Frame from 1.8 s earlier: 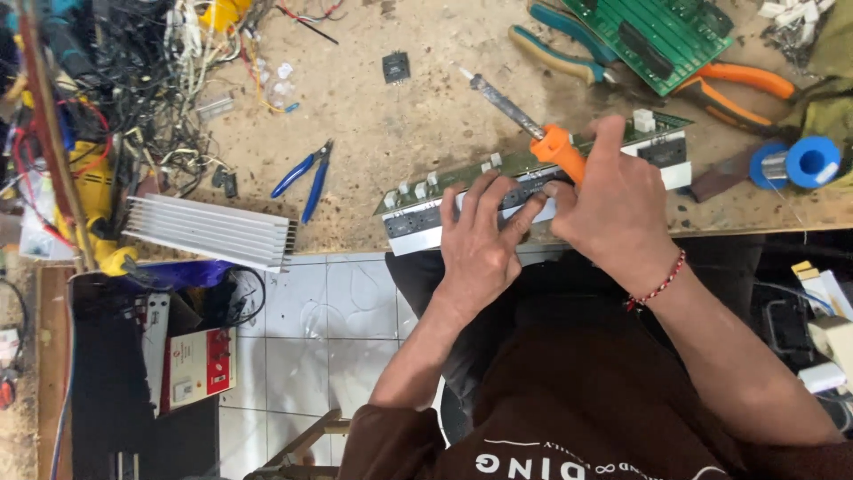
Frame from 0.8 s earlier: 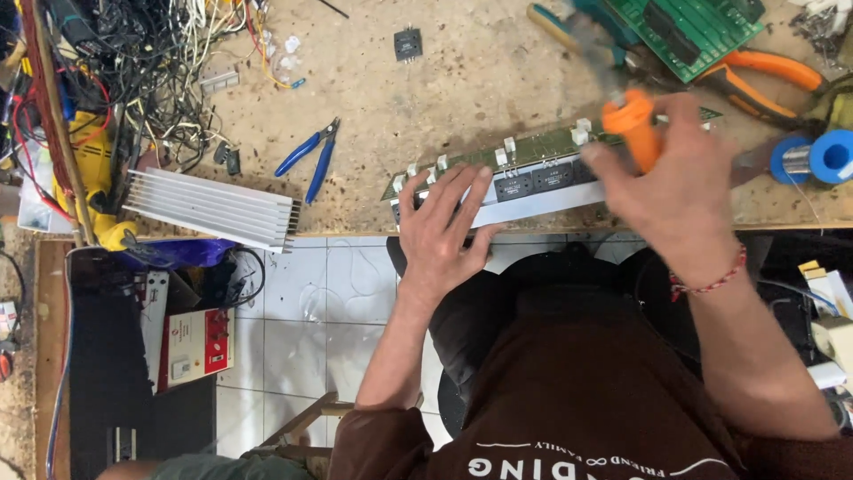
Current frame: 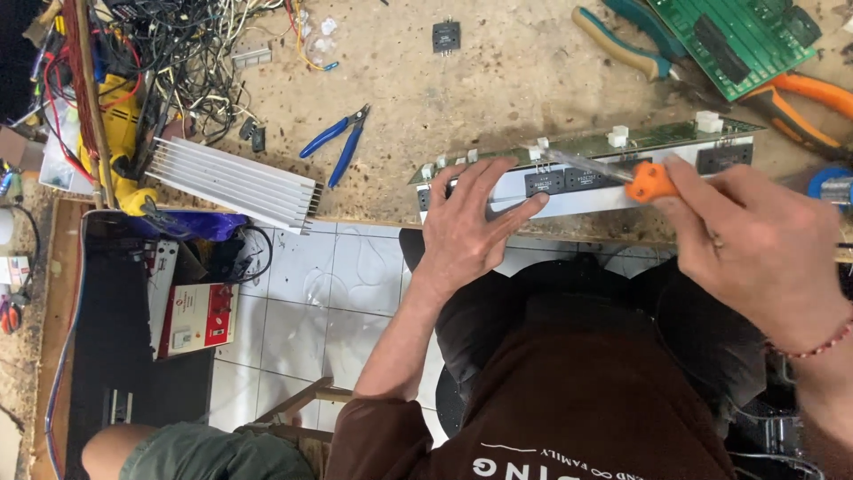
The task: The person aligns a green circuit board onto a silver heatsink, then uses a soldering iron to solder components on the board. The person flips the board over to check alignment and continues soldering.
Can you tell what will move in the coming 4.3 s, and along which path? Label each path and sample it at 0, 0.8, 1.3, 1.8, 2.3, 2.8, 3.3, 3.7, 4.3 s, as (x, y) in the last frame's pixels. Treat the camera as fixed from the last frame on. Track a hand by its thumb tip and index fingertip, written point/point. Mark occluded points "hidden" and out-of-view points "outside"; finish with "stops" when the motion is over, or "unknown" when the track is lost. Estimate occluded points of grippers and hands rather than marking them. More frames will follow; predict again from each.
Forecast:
orange-handled soldering iron: (649, 183) (665, 198) (664, 199) (663, 198) (664, 202) (712, 195) (687, 170) (693, 142) (699, 112)
left hand: (492, 204)/(548, 190) (483, 210)/(544, 191) (482, 208)/(544, 191) (486, 207)/(546, 190) (499, 202)/(550, 189) (502, 211)/(557, 190) (533, 216)/(520, 192) (501, 220)/(517, 205) (548, 223)/(521, 195)
right hand: (663, 192)/(665, 164) (686, 208)/(687, 186) (684, 199)/(679, 193) (702, 196)/(683, 193) (700, 200)/(679, 194) (730, 207)/(735, 194) (712, 187)/(732, 172) (697, 165)/(722, 150) (700, 136)/(720, 118)

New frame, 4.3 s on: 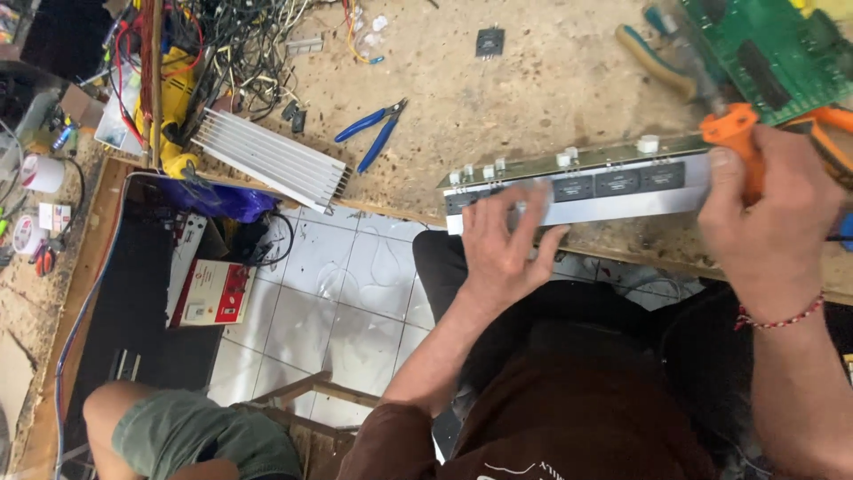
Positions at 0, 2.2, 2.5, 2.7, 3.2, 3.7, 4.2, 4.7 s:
orange-handled soldering iron: (729, 127) hidden outside (761, 161) (743, 202) (721, 203) stops
long green circuit board with silver heatsink bar: (608, 180) (610, 186) (617, 191) (615, 196) (615, 198) (617, 189) stops
left hand: (564, 218)/(540, 186) (561, 217)/(541, 168) (562, 218)/(543, 177) (568, 235)/(545, 184) (563, 241)/(548, 184) (564, 217)/(568, 194) (556, 217)/(568, 189) (571, 219)/(562, 170)

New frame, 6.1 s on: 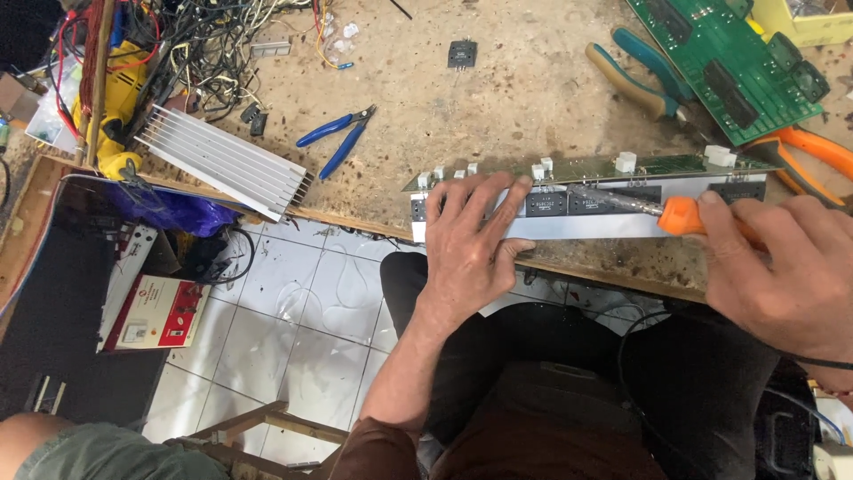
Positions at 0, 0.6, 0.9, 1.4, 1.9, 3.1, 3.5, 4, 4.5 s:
orange-handled soldering iron: (680, 216) (679, 214) (690, 217) (702, 125) (660, 136) (661, 146) (655, 146) (653, 147) (757, 196)
long green circuit board with silver heatsink bar: (586, 197) (585, 195) (585, 195) (587, 198) (581, 195) (570, 197) (568, 196) (588, 196) (595, 192)
left hand: (531, 229)/(527, 179) (507, 215)/(542, 199) (505, 215)/(543, 199) (505, 215)/(540, 201) (507, 213)/(539, 198) (467, 237)/(391, 179) (465, 235)/(384, 180) (607, 247)/(600, 186) (577, 216)/(600, 188)
right hand: (717, 218)/(703, 201) (725, 216)/(703, 203) (733, 222)/(718, 202) (647, 183)/(728, 132) (610, 194)/(684, 125) (617, 187)/(648, 145) (615, 187)/(657, 143) (612, 186)/(680, 142) (765, 203)/(785, 170)

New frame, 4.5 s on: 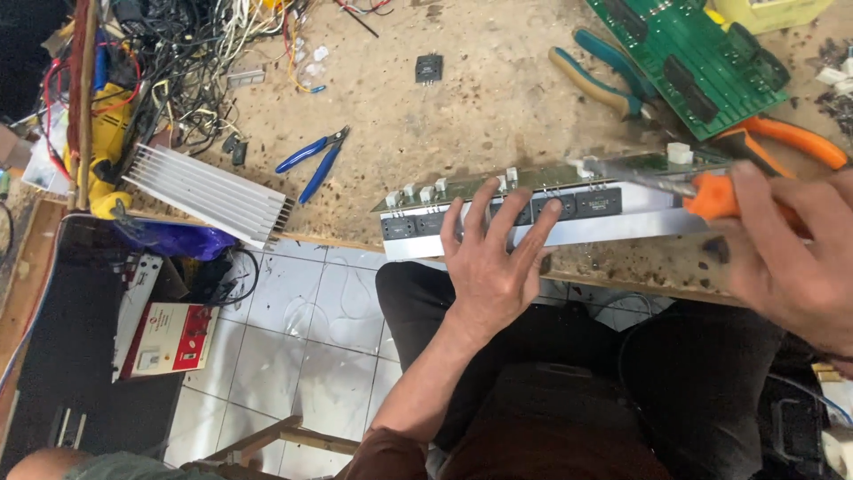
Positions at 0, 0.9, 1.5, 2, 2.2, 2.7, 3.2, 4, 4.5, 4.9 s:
orange-handled soldering iron: (712, 196) (693, 212) (691, 211) (692, 211) (691, 210) (695, 211) (695, 216) (751, 170) (667, 150) (665, 154)
left hand: (537, 228)/(554, 200) (528, 222)/(552, 195) (514, 225)/(562, 202) (509, 233)/(563, 201) (509, 231)/(564, 200) (517, 240)/(565, 207) (512, 240)/(565, 210) (506, 240)/(564, 211) (515, 244)/(565, 212) (512, 234)/(566, 214)
right hand: (721, 202)/(734, 169) (736, 229)/(712, 196) (736, 227)/(713, 195) (741, 227)/(720, 192) (741, 234)/(719, 195) (748, 223)/(722, 193) (748, 228)/(725, 204) (765, 189)/(761, 147) (621, 206)/(693, 139) (623, 207)/(693, 138)

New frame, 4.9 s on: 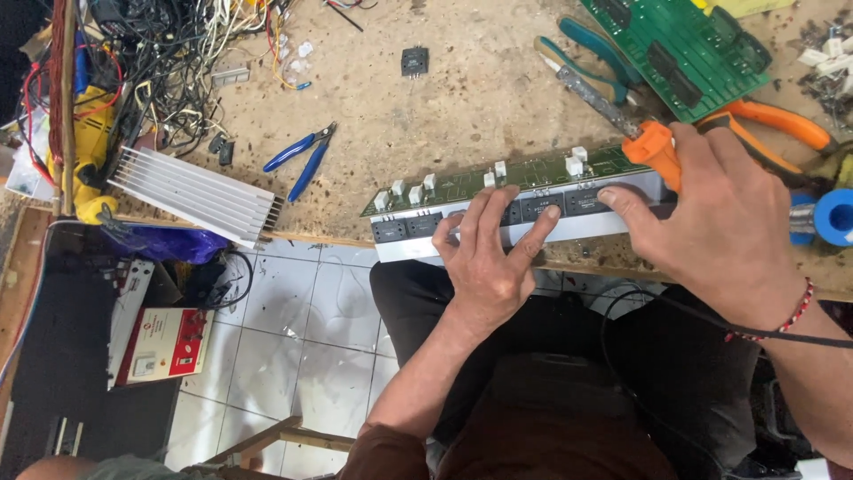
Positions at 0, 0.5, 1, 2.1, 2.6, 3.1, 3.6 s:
orange-handled soldering iron: (649, 144) (648, 145) (642, 148) (649, 148) (746, 214) (734, 211) (730, 209)
left hand: (501, 229)/(553, 206) (499, 229)/(553, 204) (511, 225)/(554, 203) (585, 228)/(586, 192) (573, 226)/(582, 198) (574, 223)/(582, 191) (565, 222)/(581, 194)
right hand: (609, 198)/(676, 127) (617, 197)/(676, 126) (615, 198)/(671, 127) (628, 191)/(672, 133) (781, 226)/(777, 188) (781, 215)/(752, 188) (782, 226)/(754, 190)

